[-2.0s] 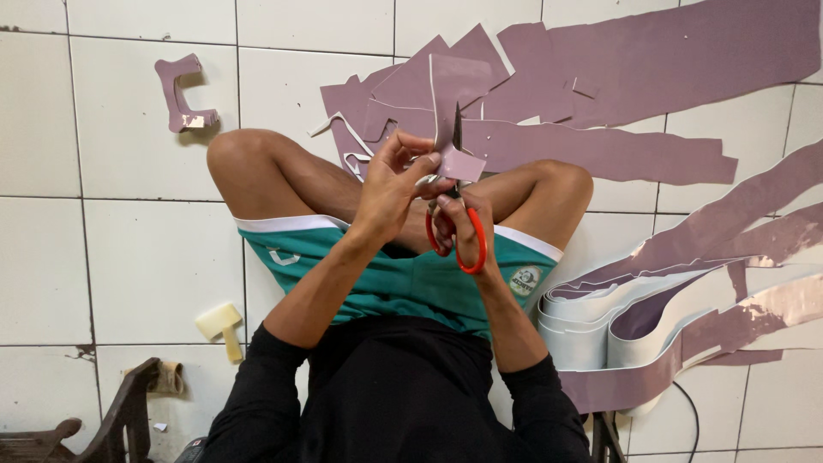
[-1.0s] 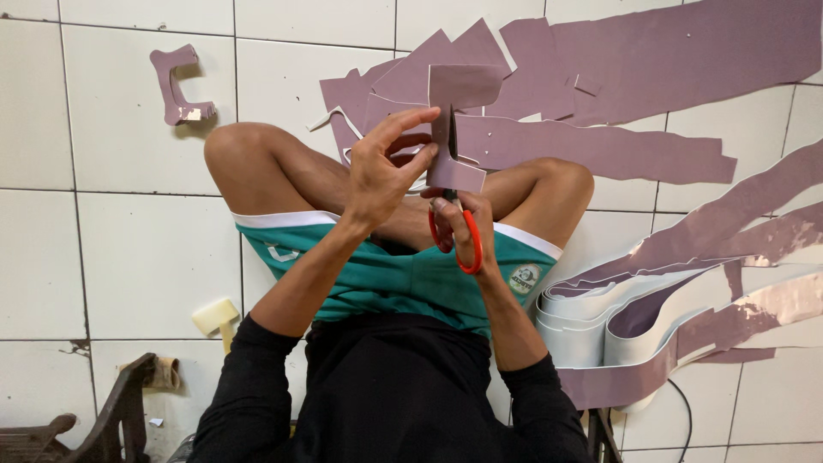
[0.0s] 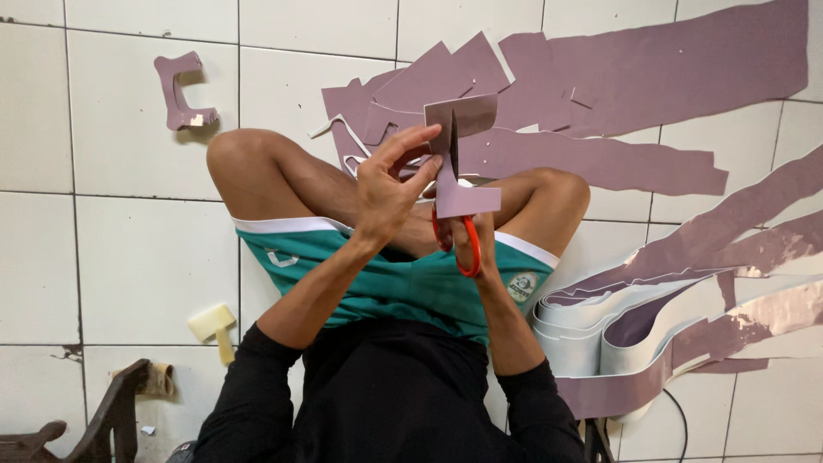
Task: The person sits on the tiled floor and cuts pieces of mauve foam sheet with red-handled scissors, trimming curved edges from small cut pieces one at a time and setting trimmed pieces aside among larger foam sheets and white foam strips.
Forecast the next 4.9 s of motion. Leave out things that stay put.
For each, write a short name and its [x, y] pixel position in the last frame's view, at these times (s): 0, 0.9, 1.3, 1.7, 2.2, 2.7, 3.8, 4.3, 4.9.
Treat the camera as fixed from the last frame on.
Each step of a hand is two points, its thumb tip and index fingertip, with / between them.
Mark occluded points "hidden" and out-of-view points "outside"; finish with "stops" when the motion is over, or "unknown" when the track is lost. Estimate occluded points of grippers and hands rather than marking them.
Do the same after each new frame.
red-handled scissors: [455, 216] [437, 188] [436, 186] [432, 185] [423, 178] [403, 176] [248, 148] [243, 132] [308, 92]
small C-shaped mauve foam piece: [444, 154] [418, 170] [418, 172] [450, 168] [450, 150] [346, 168] [151, 140] [158, 129] [261, 158]
left hand: [439, 162]/[436, 126] [402, 148]/[405, 129] [398, 147]/[403, 122] [401, 146]/[400, 125] [395, 140]/[392, 121] [332, 119]/[336, 115] [169, 112]/[177, 107] [165, 98]/[173, 94] [232, 132]/[267, 126]
right hand: [446, 200]/[432, 203] [422, 202]/[406, 191] [425, 202]/[406, 199] [428, 196]/[406, 200] [415, 187]/[399, 193] [394, 182]/[383, 190] [235, 157]/[242, 155] [235, 131]/[249, 161] [285, 113]/[288, 100]

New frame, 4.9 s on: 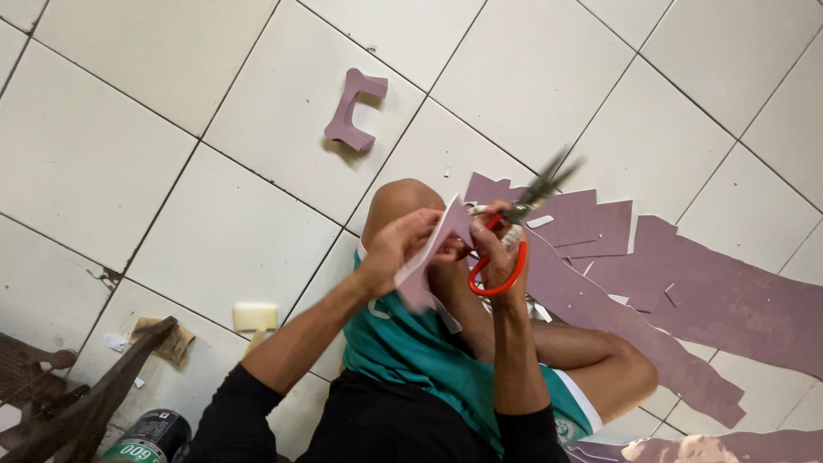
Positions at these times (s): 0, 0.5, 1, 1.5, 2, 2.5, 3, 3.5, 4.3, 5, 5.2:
red-handled scissors: [512, 219] [498, 270] [517, 312] [533, 322] [536, 330] [559, 347] [560, 347] [561, 356] [555, 359] [556, 365] [560, 369]
small C-shaped mauve foam piece: [431, 248] [413, 182] [477, 236] [504, 257] [504, 279] [527, 316] [534, 323] [529, 286] [559, 282] [588, 307] [590, 315]
left hand: [424, 216]/[451, 219] [452, 211]/[441, 161] [514, 264]/[512, 216] [542, 286]/[545, 237] [541, 288]/[536, 265] [560, 325]/[552, 305] [563, 337]/[558, 312] [553, 324]/[557, 290] [557, 333]/[552, 291] [566, 333]/[575, 303] [567, 340]/[577, 312]
right hand: [478, 223]/[485, 209] [483, 278]/[486, 260] [510, 322]/[495, 294] [528, 334]/[509, 311] [525, 339]/[510, 327] [554, 353]/[530, 345] [549, 347]/[535, 338] [550, 364]/[534, 348] [546, 365]/[526, 349] [548, 374]/[531, 350] [555, 378]/[534, 350]

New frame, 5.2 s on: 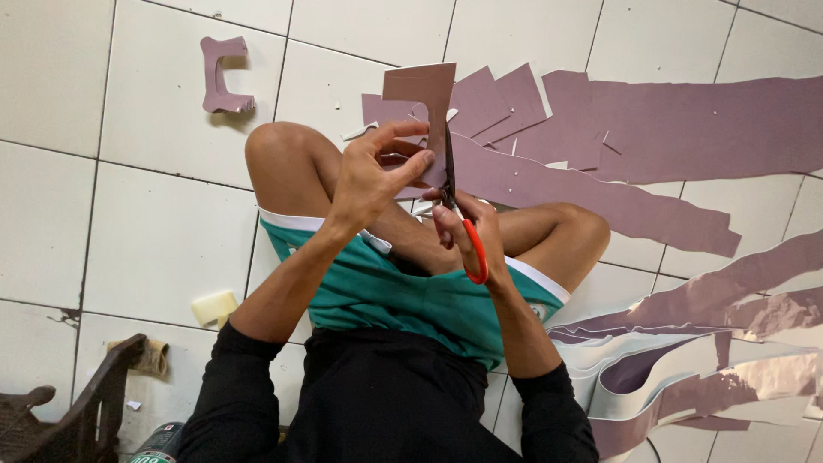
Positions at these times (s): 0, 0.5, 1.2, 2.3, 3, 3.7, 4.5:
red-handled scissors: [450, 201] [452, 205] [457, 210] [459, 209] [473, 213] [468, 212] [475, 214]
small C-shaped mauve foam piece: [436, 125] [435, 129] [445, 153] [454, 198] [450, 207] [422, 191] [415, 174]
left hand: [425, 157]/[428, 130] [432, 153]/[420, 120] [437, 174]/[437, 140] [439, 170]/[438, 146] [452, 180]/[444, 127] [453, 175]/[445, 137] [446, 176]/[446, 138]
right hand: [440, 206]/[426, 197] [438, 210]/[429, 218] [442, 211]/[433, 216] [437, 208]/[426, 204] [459, 217]/[448, 213] [456, 216]/[446, 212] [466, 219]/[449, 219]

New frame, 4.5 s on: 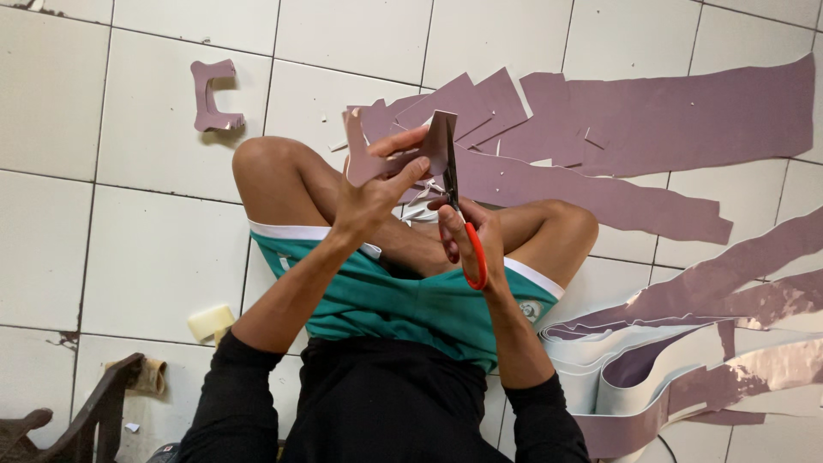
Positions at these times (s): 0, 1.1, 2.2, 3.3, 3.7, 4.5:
red-handled scissors: [454, 202] [460, 207] [299, 188] [255, 54] [379, 97] [377, 117]
small C-shaped mauve foam piece: [392, 166] [403, 177] [238, 174] [248, 95] [330, 116] [311, 146]
left hand: [422, 165]/[421, 130] [436, 169]/[441, 154] [222, 162]/[231, 164] [223, 87]/[212, 99] [322, 126]/[309, 145] [305, 157]/[269, 126]
right hand: [445, 206]/[430, 209] [454, 210]/[434, 216] [294, 186]/[288, 206] [246, 59]/[241, 65] [350, 96]/[358, 83] [345, 139]/[351, 120]

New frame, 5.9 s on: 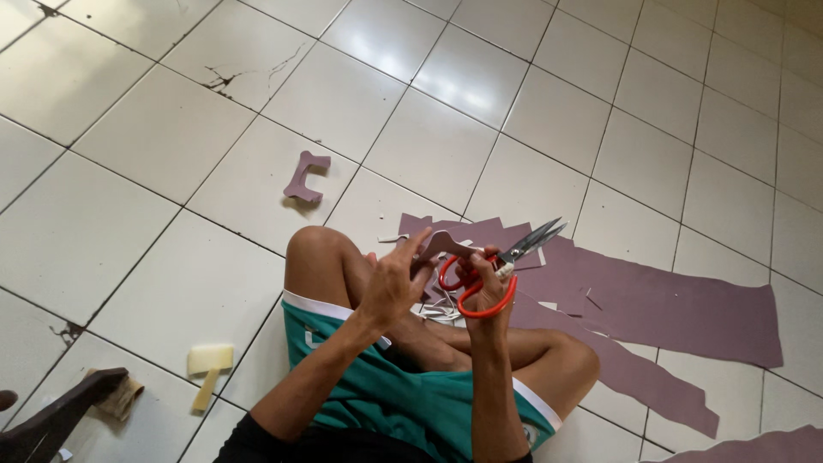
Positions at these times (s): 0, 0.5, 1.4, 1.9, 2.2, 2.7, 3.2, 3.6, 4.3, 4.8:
red-handled scissors: [503, 261] [416, 214] [347, 181] [377, 196] [441, 251] [480, 297] [470, 306] [467, 298] [483, 299] [488, 309]
small C-shaped mauve foam piece: [435, 247] [288, 178] [310, 180] [302, 181] stops
left hand: [434, 259]/[429, 227] [291, 163]/[274, 144] [308, 143]/[312, 138] [334, 141]/[318, 114] [417, 240]/[417, 226] [432, 273]/[435, 267] [454, 301]/[456, 295] [449, 292]/[458, 289] [470, 293]/[480, 290] [463, 280]/[463, 275]
right hand: [478, 256]/[487, 249] [389, 218]/[396, 211] [331, 186]/[341, 185] [361, 197]/[369, 198] [428, 247]/[429, 254] [465, 284]/[460, 295] [456, 293]/[454, 299] [451, 289]/[448, 293] [469, 290]/[463, 295] [475, 297]/[468, 300]

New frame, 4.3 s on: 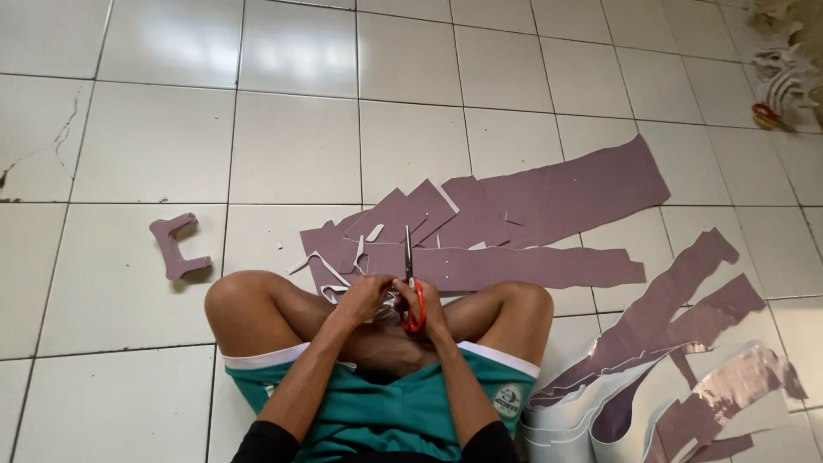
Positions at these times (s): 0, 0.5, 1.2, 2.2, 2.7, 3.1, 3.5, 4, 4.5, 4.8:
red-handled scissors: [410, 280] [419, 287] [425, 292] [520, 264] [604, 265] [679, 263] [454, 317] [432, 342] [453, 336] [450, 332]
long notched mauve foam strip: [502, 268] [502, 268] [515, 280] [455, 233] [464, 227] [523, 218] [462, 253] [468, 257] [471, 269] [475, 273]
left hand: [395, 283]/[403, 275] [383, 275]/[381, 269] [400, 274]/[390, 284] [373, 250]/[376, 247] [399, 243]/[401, 237] [426, 238]/[436, 243] [386, 238]/[400, 243] [414, 258]/[416, 253] [423, 283]/[427, 280] [424, 287]/[426, 288]
right hand: [393, 280]/[391, 286] [402, 284]/[398, 288] [406, 285]/[406, 285] [506, 240]/[504, 245] [591, 243]/[586, 244] [649, 240]/[653, 250] [447, 310]/[436, 319] [442, 343]/[418, 353] [457, 337]/[435, 336] [448, 331]/[429, 325]

